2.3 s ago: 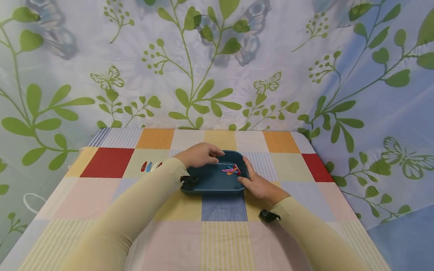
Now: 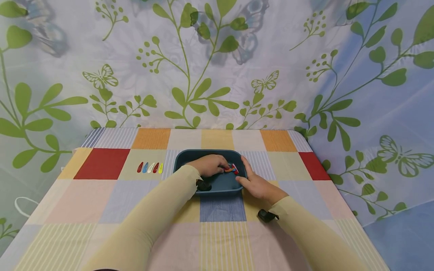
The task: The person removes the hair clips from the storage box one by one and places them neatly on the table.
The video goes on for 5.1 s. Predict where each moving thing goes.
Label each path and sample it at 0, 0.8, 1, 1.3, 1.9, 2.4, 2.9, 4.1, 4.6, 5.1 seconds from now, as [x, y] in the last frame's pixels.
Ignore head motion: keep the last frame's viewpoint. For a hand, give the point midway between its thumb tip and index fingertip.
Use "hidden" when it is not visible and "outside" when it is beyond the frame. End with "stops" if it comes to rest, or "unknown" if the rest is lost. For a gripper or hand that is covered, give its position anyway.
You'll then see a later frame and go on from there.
pink hair clip: hidden [226, 165] [227, 165] [226, 165] [225, 163] [216, 148] [190, 146] [126, 155] [129, 164] [132, 164]
left hand: [230, 171] [230, 165] [230, 164] [229, 163] [231, 159] [223, 150] [197, 146] [133, 160] [135, 166] [138, 166]

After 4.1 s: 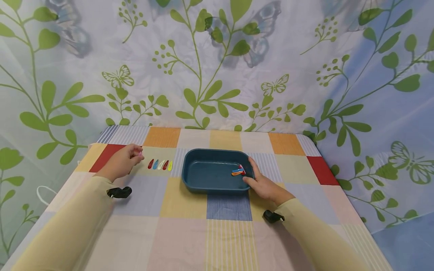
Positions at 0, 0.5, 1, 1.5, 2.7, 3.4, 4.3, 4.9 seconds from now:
pink hair clip: [139, 151] [142, 160] [144, 160] [145, 161] stops
left hand: [145, 156] [147, 162] [149, 163] [150, 164] [149, 165] [150, 164] [167, 148] [215, 154]

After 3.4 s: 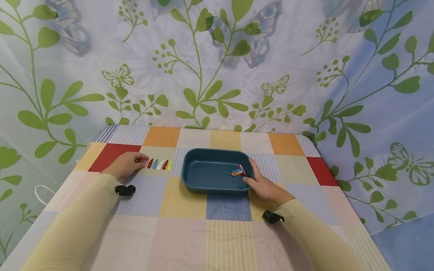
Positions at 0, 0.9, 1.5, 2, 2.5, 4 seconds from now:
left hand: [149, 164] [167, 148] [215, 154] [232, 159] [239, 167] [241, 177]

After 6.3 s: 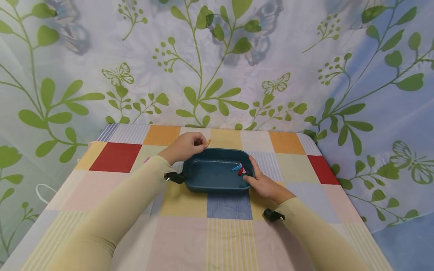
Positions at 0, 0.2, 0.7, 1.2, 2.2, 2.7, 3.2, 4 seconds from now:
orange hair clip: [207, 143] [197, 142] [176, 140] [156, 144] [142, 158] stops
left hand: [209, 147] [200, 144] [181, 142] [161, 146] [145, 158] [145, 162] stops

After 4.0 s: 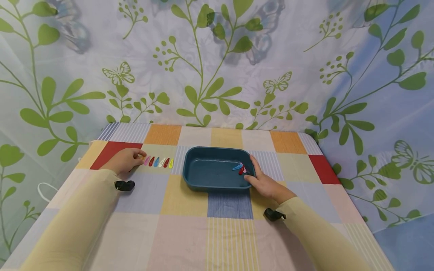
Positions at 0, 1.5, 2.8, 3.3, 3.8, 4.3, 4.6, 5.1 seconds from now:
left hand: [147, 161] [151, 145] [226, 156] [237, 162] [240, 169] stops

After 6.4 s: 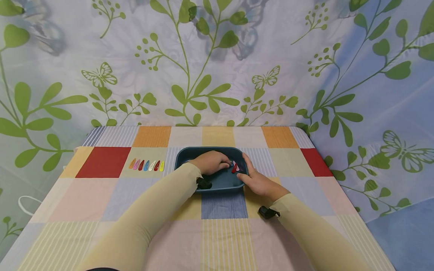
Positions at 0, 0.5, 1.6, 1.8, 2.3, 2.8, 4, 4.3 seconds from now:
blue hair clip: [229, 165] [228, 163] [227, 158] [223, 152] [205, 143] [159, 140] [127, 160] [127, 160]
left hand: [233, 167] [232, 165] [233, 157] [229, 152] [210, 143] [164, 140] [130, 161] [131, 160]

